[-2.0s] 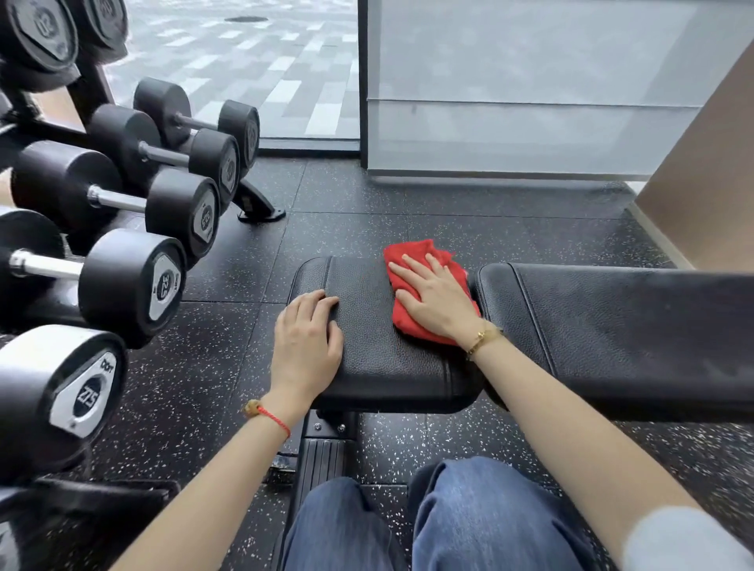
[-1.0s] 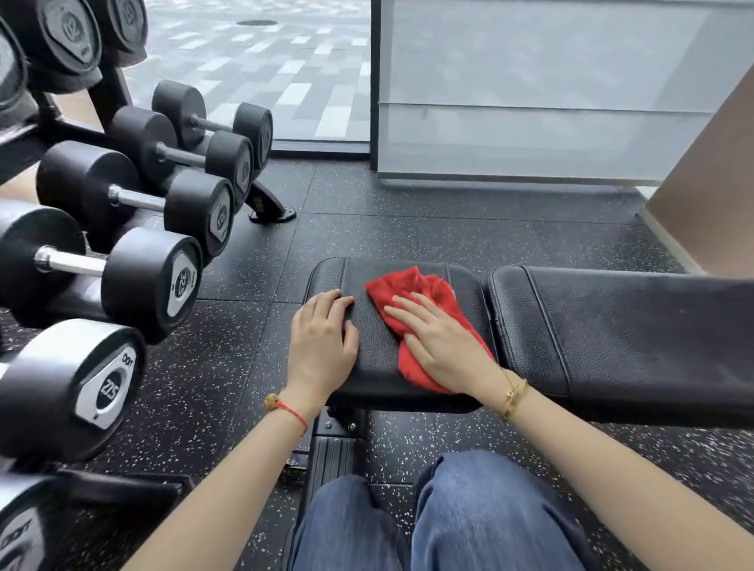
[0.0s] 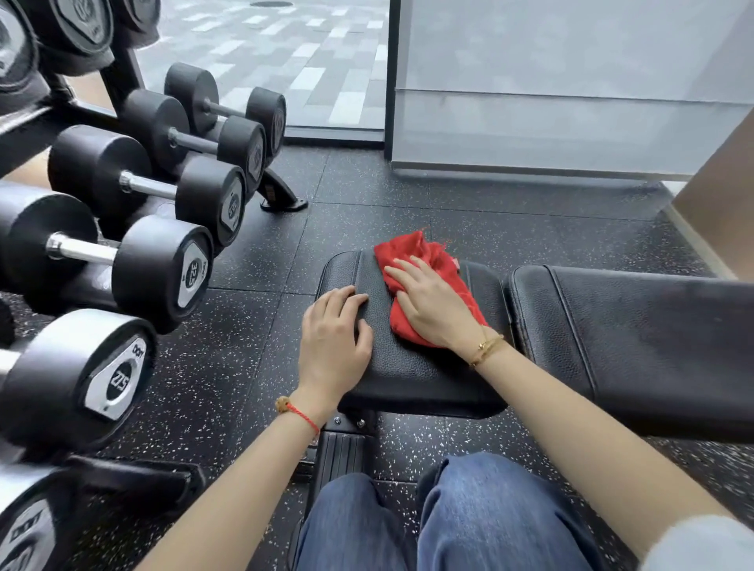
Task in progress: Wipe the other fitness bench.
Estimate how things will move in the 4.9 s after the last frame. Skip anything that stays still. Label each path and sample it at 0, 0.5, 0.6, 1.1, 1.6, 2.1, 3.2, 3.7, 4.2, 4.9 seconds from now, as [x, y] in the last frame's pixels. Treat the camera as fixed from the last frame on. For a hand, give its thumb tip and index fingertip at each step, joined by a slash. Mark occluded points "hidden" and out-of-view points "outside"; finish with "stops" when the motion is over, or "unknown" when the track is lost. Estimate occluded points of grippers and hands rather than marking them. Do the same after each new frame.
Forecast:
red towel: [428, 288] [473, 309] [472, 295] [598, 336] [566, 312] [606, 322] [724, 378] [724, 369] [714, 336] [735, 345]
left hand: [359, 324]/[360, 299] [362, 323]/[361, 300] [363, 321]/[362, 298] [480, 331]/[483, 306] [503, 336]/[499, 313] [505, 339]/[499, 314] [503, 338]/[500, 317] [627, 340]/[612, 314] [627, 348]/[618, 327] [631, 349]/[619, 326]
right hand: [401, 289]/[392, 263] [459, 308]/[449, 283] [459, 291]/[452, 265] [585, 329]/[580, 298] [542, 312]/[533, 281] [584, 311]/[580, 282] [699, 362]/[686, 329] [701, 368]/[675, 332] [684, 332]/[663, 299] [703, 342]/[683, 307]

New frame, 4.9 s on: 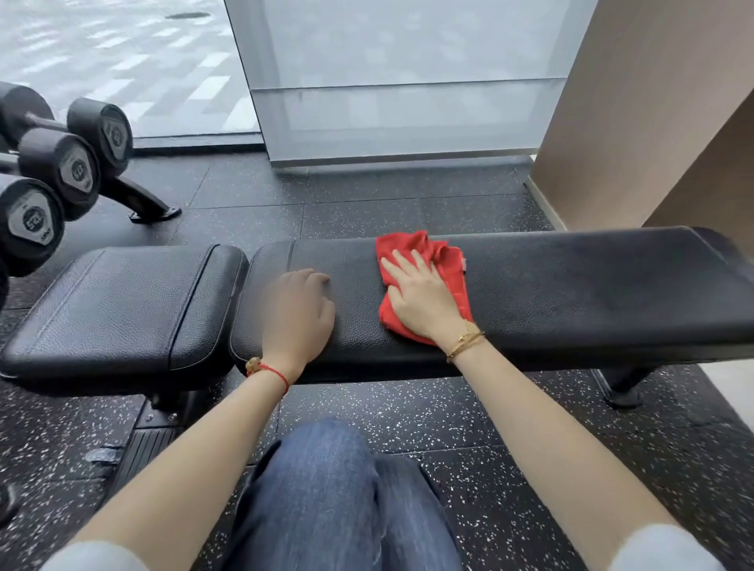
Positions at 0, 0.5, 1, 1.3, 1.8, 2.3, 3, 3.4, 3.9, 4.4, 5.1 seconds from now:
red towel: [424, 286] [532, 272] [474, 308] [549, 269] [486, 306] [465, 267] [372, 254] [402, 271] [464, 308] [572, 289] [560, 286]
left hand: [324, 301]/[324, 282] [323, 303]/[321, 282] [324, 303]/[322, 283] [324, 303]/[322, 283] [324, 304]/[322, 283] [325, 303]/[322, 284] [303, 301]/[304, 288] [302, 303]/[303, 288] [387, 291]/[387, 270] [488, 300]/[480, 276] [490, 305]/[480, 282]
right hand: [393, 286]/[386, 258] [499, 264]/[501, 241] [449, 308]/[435, 279] [518, 258]/[520, 237] [460, 305]/[447, 277] [435, 260]/[430, 236] [343, 251]/[330, 232] [382, 273]/[365, 251] [438, 307]/[423, 278] [543, 278]/[536, 253] [532, 282]/[519, 255]

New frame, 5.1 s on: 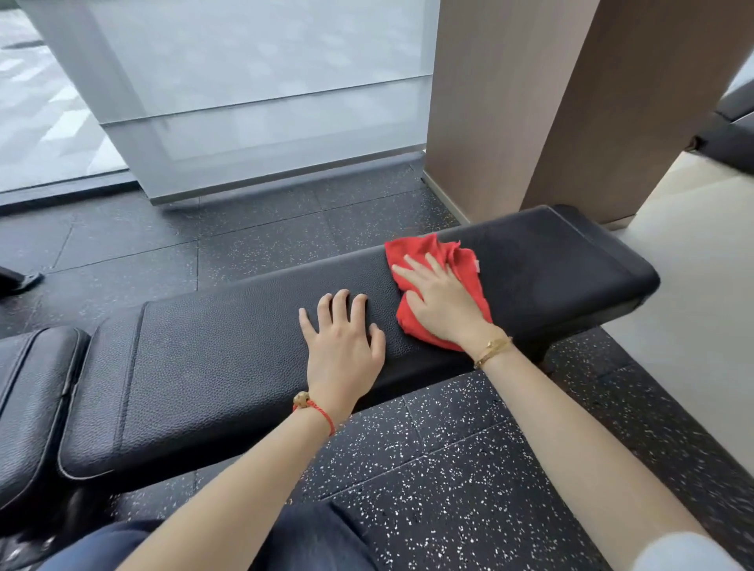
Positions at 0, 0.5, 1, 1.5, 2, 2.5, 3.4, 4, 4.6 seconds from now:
red towel: [438, 290] [538, 256] [492, 306] [449, 285] [436, 271] [372, 330] [367, 288] [394, 304] [385, 337]
left hand: [371, 327]/[360, 303] [371, 326]/[359, 302] [371, 327]/[360, 304] [371, 327]/[361, 302] [265, 330]/[269, 300] [209, 362]/[210, 335] [206, 364]/[209, 335] [207, 364]/[208, 335] [212, 358]/[212, 333]
right hand: [411, 291]/[395, 265] [509, 247]/[508, 228] [469, 301]/[453, 276] [420, 283]/[406, 259] [405, 267]/[398, 245] [348, 335]/[327, 307] [333, 285]/[327, 261] [363, 300]/[352, 274] [357, 337]/[339, 308]

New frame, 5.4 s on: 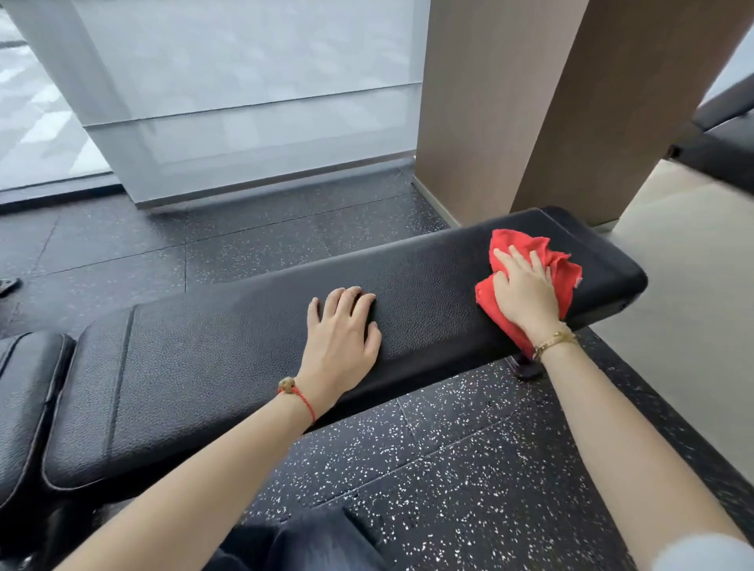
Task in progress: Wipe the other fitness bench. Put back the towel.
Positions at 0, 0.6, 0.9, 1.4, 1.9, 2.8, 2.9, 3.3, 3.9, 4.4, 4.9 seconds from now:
red towel: [528, 287] [428, 262] [436, 287] [317, 295] [345, 314] [263, 357] [259, 358] [243, 360] [212, 342] hidden hidden
left hand: [371, 323]/[369, 299] [373, 326]/[369, 302] [359, 322]/[360, 308] [190, 364]/[185, 336] [161, 369]/[148, 348] [155, 370]/[146, 347] [157, 371]/[146, 347] [158, 373]/[146, 347] [91, 345]/[102, 320] unknown
right hand: [504, 273]/[499, 251] [404, 259]/[388, 240] [412, 283]/[395, 262] [281, 298]/[269, 273] [312, 313]/[299, 287] [257, 343]/[301, 300] [246, 350]/[292, 308] [238, 350]/[256, 330] [204, 318]/[220, 296] outside unknown

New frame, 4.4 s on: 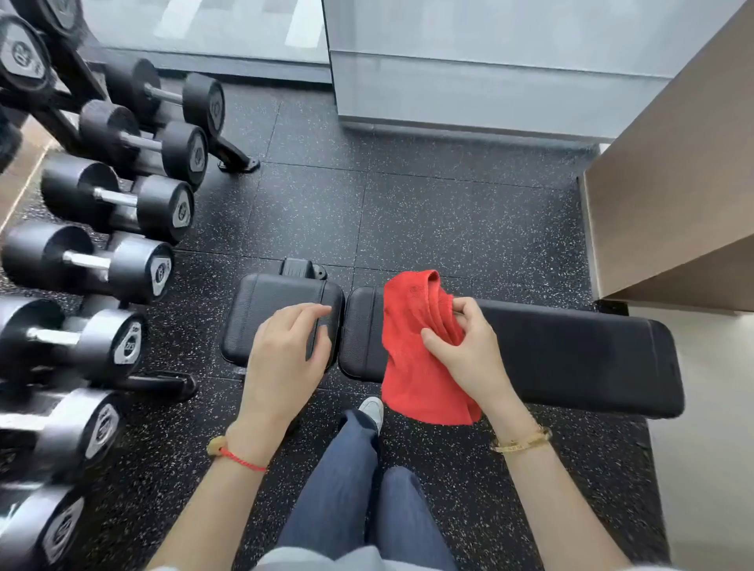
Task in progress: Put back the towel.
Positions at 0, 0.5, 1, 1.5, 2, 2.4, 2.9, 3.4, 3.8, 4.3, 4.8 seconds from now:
red towel: [426, 348] [429, 300] [468, 439] outside hidden hidden hidden hidden hidden hidden hidden
left hand: [319, 334]/[325, 314] [203, 330]/[212, 301] outside outside unknown
right hand: [423, 334]/[438, 315] [418, 272]/[444, 234] [446, 419]/[451, 367] outside unknown

